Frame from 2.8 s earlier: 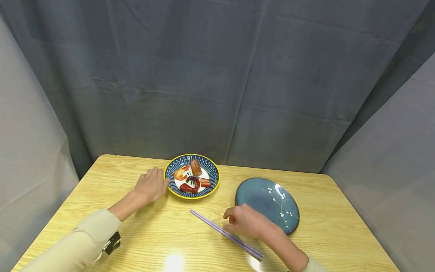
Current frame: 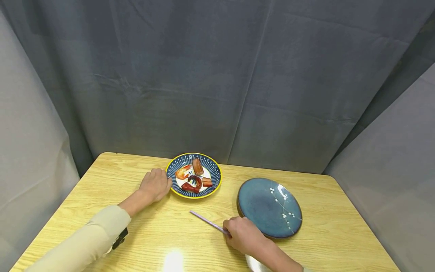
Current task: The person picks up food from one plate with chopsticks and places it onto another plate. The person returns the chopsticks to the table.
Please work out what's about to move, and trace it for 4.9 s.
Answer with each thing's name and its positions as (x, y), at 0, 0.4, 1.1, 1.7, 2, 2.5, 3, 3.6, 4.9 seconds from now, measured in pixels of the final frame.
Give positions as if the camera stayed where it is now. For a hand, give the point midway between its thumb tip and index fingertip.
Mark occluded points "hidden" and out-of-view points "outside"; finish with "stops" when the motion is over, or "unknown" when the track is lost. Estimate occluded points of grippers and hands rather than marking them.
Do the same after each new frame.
pair of purple chopsticks: (226, 233) (226, 229) (228, 220) (229, 220) (226, 223) (223, 218) (226, 213) (236, 206) (233, 183)
right hand: (233, 233) (235, 229) (235, 218) (233, 221) (231, 220) (228, 218) (228, 210) (236, 205) (236, 178)

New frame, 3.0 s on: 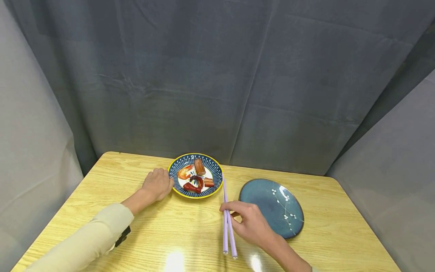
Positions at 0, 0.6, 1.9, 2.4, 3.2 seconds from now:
pair of purple chopsticks: (227, 213) (238, 206) (235, 183) (231, 182) (225, 182)
right hand: (229, 210) (237, 205) (238, 178) (233, 177) (228, 178)

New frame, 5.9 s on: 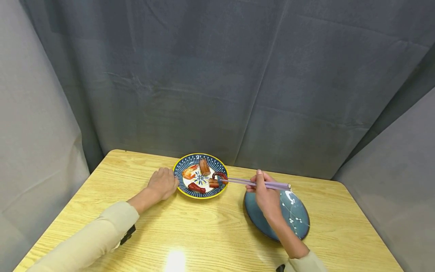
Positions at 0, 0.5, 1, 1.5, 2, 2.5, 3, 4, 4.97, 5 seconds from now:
pair of purple chopsticks: (254, 184) (266, 186) (282, 189) (291, 193) (296, 198) stops
curved dark red octopus tentacle: (222, 175) (232, 176) (243, 176) (252, 179) (257, 185) (259, 187) (261, 190) (261, 192) stops
right hand: (259, 174) (270, 177) (284, 180) (293, 182) (298, 187) stops

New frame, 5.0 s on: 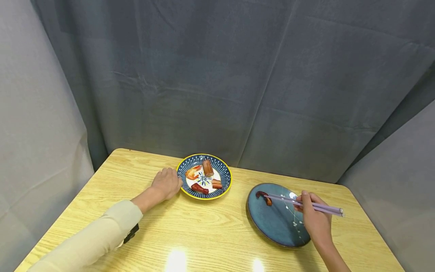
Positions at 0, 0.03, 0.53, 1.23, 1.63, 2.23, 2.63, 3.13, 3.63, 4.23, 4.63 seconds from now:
pair of purple chopsticks: (301, 204) (300, 204) (296, 200) (270, 191) (261, 186) (251, 181) (248, 180) (245, 180) (242, 179) (239, 179) (238, 177)
right hand: (304, 194) (304, 193) (297, 189) (274, 182) (267, 177) (257, 172) (253, 171) (251, 170) (247, 171) (245, 171) (242, 170)

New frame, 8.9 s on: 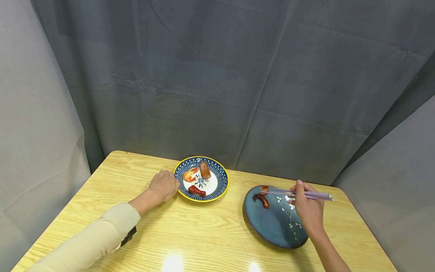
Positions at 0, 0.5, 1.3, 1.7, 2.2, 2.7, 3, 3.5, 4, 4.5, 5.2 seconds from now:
pair of purple chopsticks: (296, 193) (303, 197) (302, 197) (301, 198) (302, 197) (301, 195) (294, 193) (278, 190) (260, 185) (247, 185) (237, 186)
small striped piece of pork belly: (264, 190) (269, 195) stops
right hand: (299, 184) (304, 187) (304, 187) (303, 188) (304, 188) (302, 185) (295, 183) (279, 180) (261, 176) (248, 177) (239, 179)

